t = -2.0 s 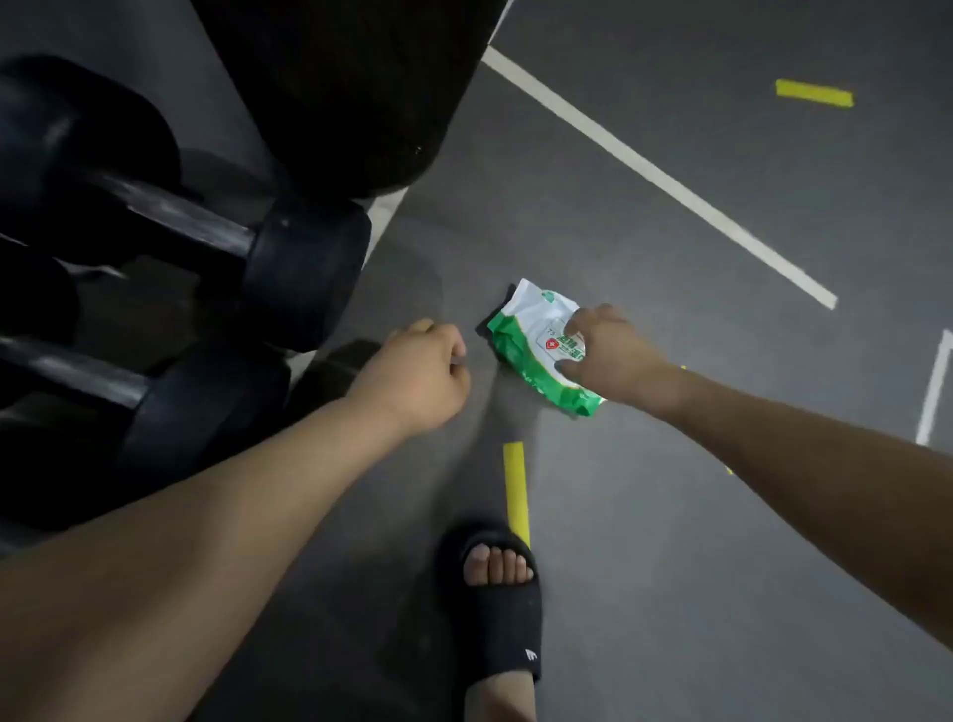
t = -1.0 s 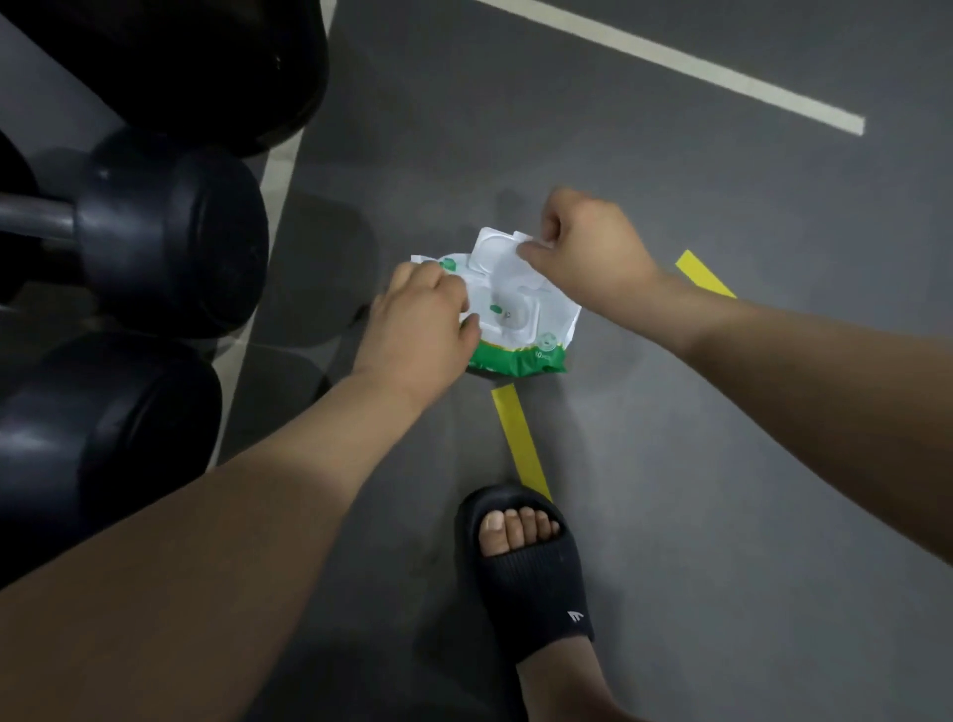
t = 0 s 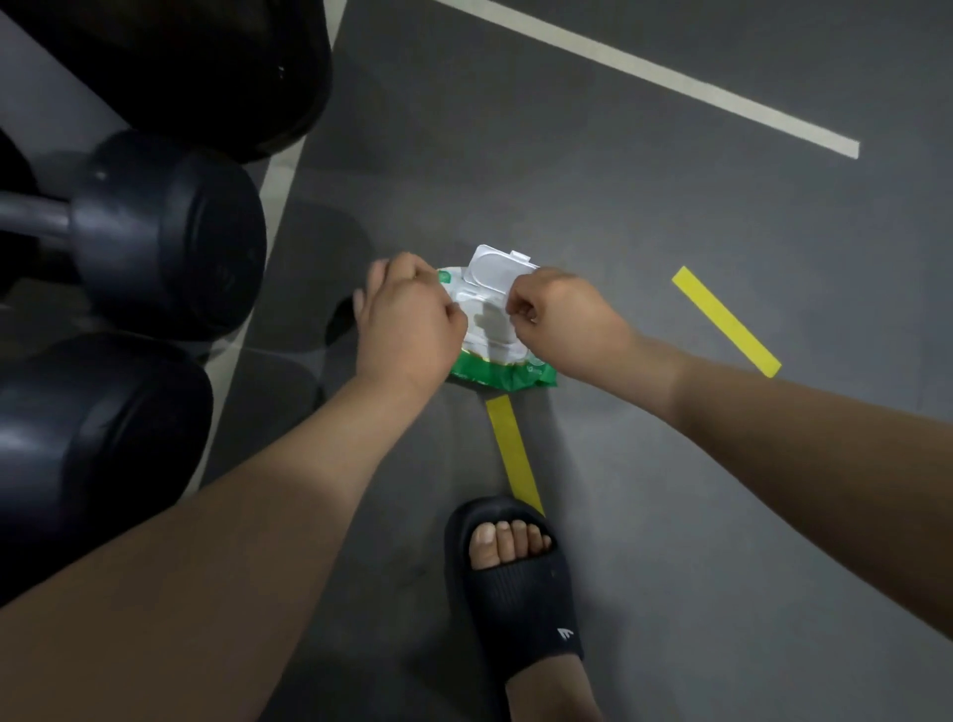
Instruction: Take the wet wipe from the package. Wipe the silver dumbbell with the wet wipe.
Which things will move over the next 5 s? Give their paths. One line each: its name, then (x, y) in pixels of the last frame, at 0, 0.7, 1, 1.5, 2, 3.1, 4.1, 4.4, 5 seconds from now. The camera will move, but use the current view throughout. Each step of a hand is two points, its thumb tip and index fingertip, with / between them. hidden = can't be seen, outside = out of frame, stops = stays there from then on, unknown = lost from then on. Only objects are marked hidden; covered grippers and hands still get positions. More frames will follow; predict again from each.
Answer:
green and white wet wipe package: (479, 327) (467, 332) (469, 333) (469, 332) (468, 332) (485, 342) (494, 339) (477, 340) (476, 280)
white wet wipe: hidden hidden hidden hidden (472, 322) (488, 299) (479, 258) (387, 358) (356, 365)
left hand: (442, 305)/(434, 312) (436, 318)/(434, 330) (438, 313)/(435, 327) (443, 311)/(440, 319) (437, 312)/(436, 321) (453, 325)/(459, 304) (482, 317)/(482, 309) (387, 326)/(377, 342) (361, 367)/(358, 368)
right hand: (525, 312)/(517, 315) (490, 321)/(493, 330) (487, 319)/(495, 331) (489, 319)/(499, 324) (490, 322)/(498, 325) (510, 252)/(507, 259) (487, 201)/(485, 223) (490, 276)/(482, 296) (516, 288)/(509, 267)

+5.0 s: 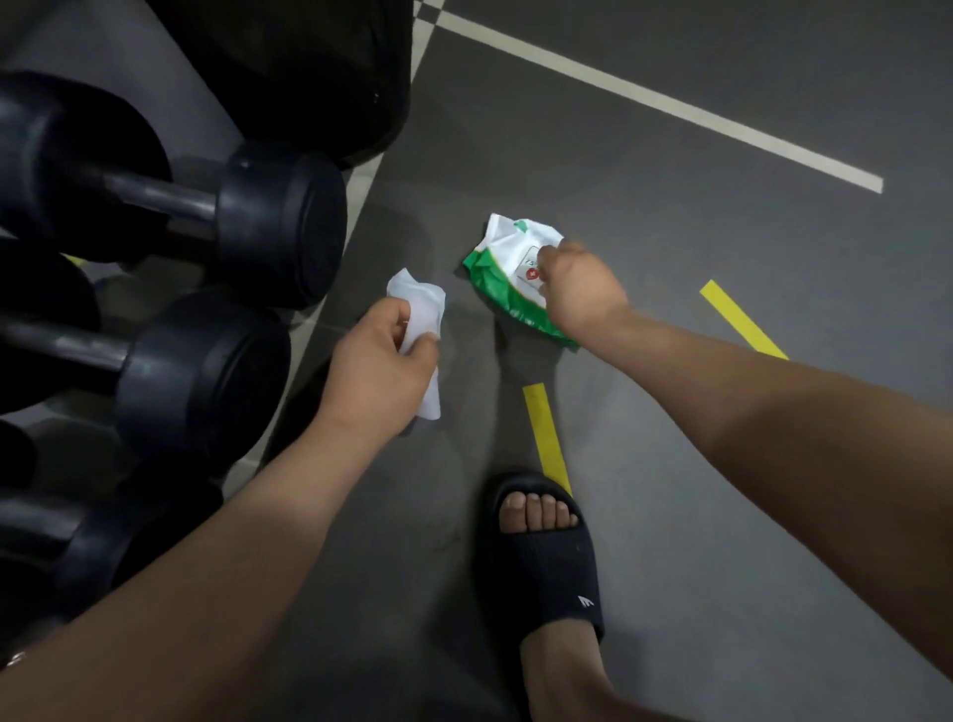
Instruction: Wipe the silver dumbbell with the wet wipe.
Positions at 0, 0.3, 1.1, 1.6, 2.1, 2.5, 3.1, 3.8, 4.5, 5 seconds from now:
green and white wet wipe package: (521, 278) (537, 266) hidden hidden hidden hidden hidden hidden hidden hidden
white wet wipe: (421, 330) (340, 337) hidden hidden hidden hidden outside outside outside outside
left hand: (425, 333)/(423, 333) (327, 341)/(326, 333) unknown
right hand: (556, 287)/(550, 270) (381, 308)/(356, 263) unknown

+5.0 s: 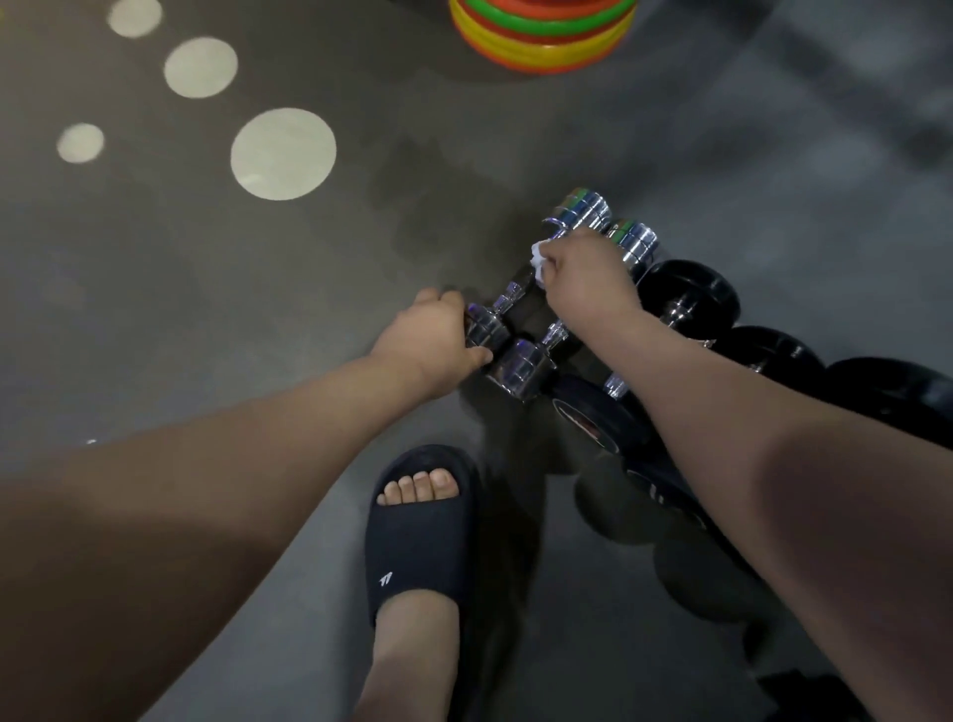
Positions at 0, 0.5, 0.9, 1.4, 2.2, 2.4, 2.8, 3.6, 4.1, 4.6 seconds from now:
white wet wipe: (539, 260) (529, 274) (542, 261) (516, 281) (525, 280) (502, 297) (505, 299) (520, 278) (518, 284) (550, 259)
right hand: (563, 268)/(554, 282) (541, 280)/(536, 292) (552, 255)/(544, 261) (519, 277)/(525, 291) (536, 274)/(535, 281) (518, 304)/(512, 310) (520, 305)/(503, 305) (525, 285)/(521, 283) (528, 286)/(520, 290) (557, 259)/(542, 264)

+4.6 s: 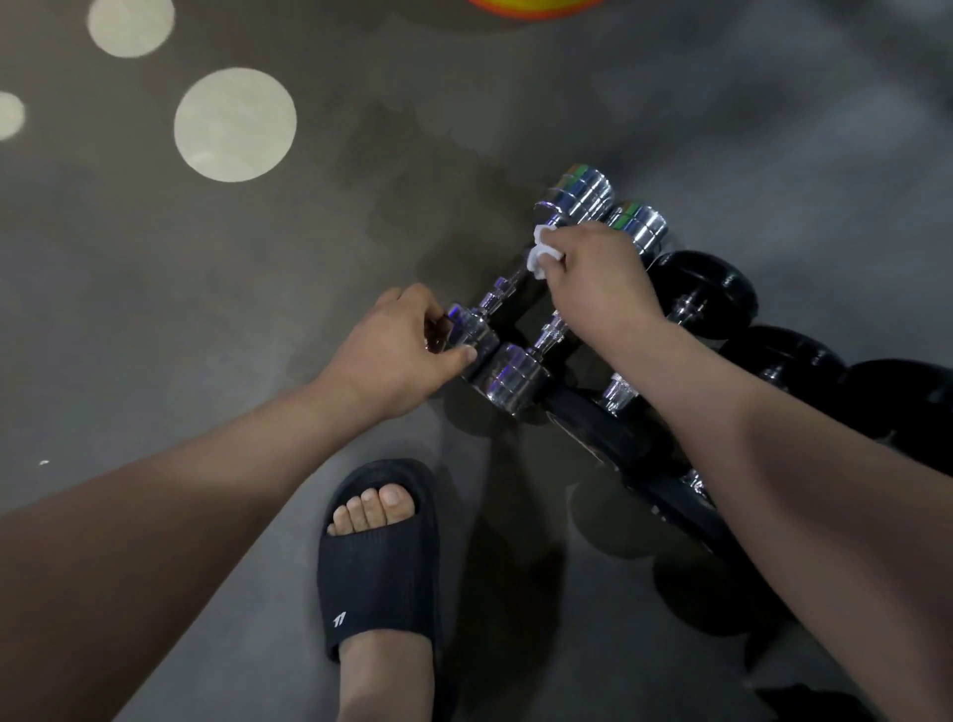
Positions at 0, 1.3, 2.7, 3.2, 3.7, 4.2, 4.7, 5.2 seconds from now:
white wet wipe: (542, 252) (518, 255) (500, 259) (514, 243) (493, 247) (470, 270) (481, 253) (467, 264)
small silver dumbbell: (521, 265) (514, 264) (507, 258) (504, 257) (495, 250) (493, 249) (490, 248) (485, 243)
left hand: (470, 352)/(440, 330) (465, 341)/(439, 344) (446, 328)/(430, 337) (445, 327)/(436, 304) (426, 316)/(420, 318) (443, 330)/(424, 317) (440, 326)/(431, 311) (434, 314)/(411, 326)
right hand: (549, 253)/(532, 257) (525, 255)/(516, 256) (506, 264)/(496, 267) (518, 244)/(510, 252) (499, 247)/(495, 258) (478, 271)/(469, 274) (483, 254)/(483, 263) (477, 276)/(464, 282)

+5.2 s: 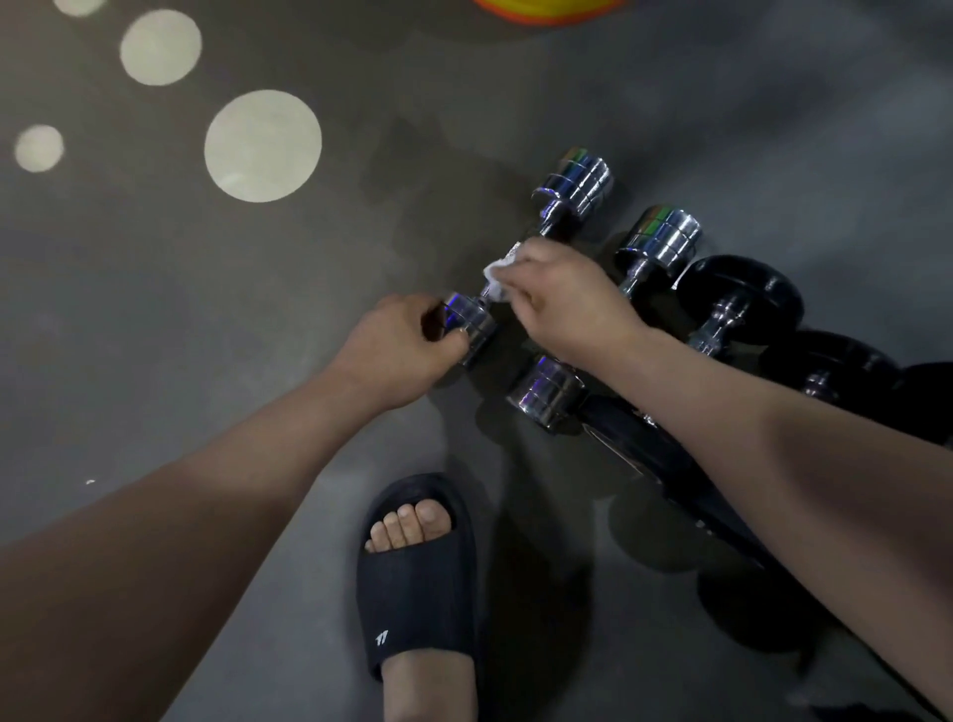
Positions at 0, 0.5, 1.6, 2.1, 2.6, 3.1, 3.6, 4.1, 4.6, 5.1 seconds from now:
white wet wipe: (500, 275) (544, 224) (536, 255) (520, 239) (516, 242) (496, 281) (498, 268) (517, 252) (503, 277) (538, 230)
left hand: (469, 328)/(444, 339) (464, 327)/(451, 326) (457, 323)/(448, 322) (455, 319)/(451, 311) (456, 322)/(447, 317) (467, 337)/(447, 320) (469, 338)/(447, 319) (476, 348)/(449, 316) (494, 372)/(455, 323) (479, 355)/(446, 312)
right hand: (511, 288)/(497, 294) (551, 221)/(540, 207) (540, 255)/(535, 240) (531, 249)/(525, 227) (530, 241)/(526, 236) (507, 286)/(502, 297) (505, 271)/(501, 283) (526, 244)/(532, 266) (517, 277)/(533, 296) (549, 225)/(545, 235)

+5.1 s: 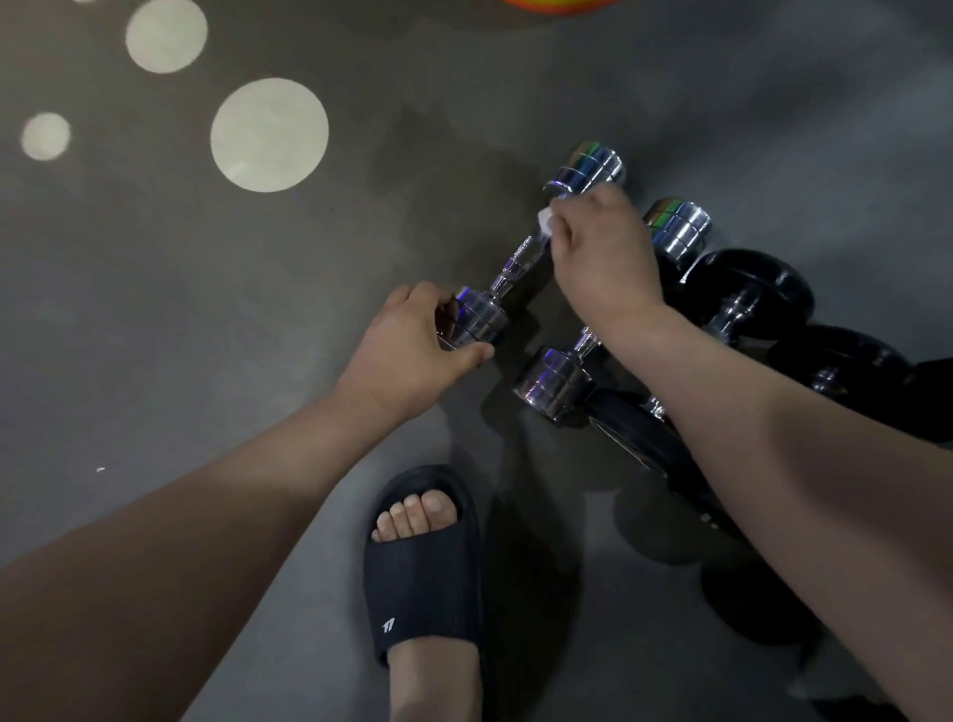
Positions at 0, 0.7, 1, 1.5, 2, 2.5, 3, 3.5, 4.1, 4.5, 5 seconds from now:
white wet wipe: (546, 222) (483, 273) (484, 261) (495, 241) (482, 243) (498, 214) (512, 209) (486, 227) (466, 247) (466, 236) (478, 214)
small silver dumbbell: (530, 247) (519, 236) (516, 235) (504, 233) (503, 230) (501, 227) (498, 225) (496, 224) (495, 224) (492, 221) (488, 217)
left hand: (486, 347)/(453, 304) (465, 329)/(442, 297) (455, 322)/(431, 276) (435, 303)/(429, 278) (450, 310)/(430, 286) (448, 310)/(430, 286) (446, 304)/(428, 281) (435, 299)/(426, 275) (431, 298)/(421, 276) (422, 289)/(417, 272) (416, 280)/(418, 265)
right hand: (558, 217)/(554, 227) (487, 280)/(491, 287) (485, 267)/(489, 272) (497, 240)/(495, 242) (483, 250)/(483, 258) (503, 206)/(505, 224) (510, 212)/(514, 217) (491, 232)/(485, 239) (469, 255)/(465, 261) (469, 239)/(468, 244) (484, 218)/(480, 227)

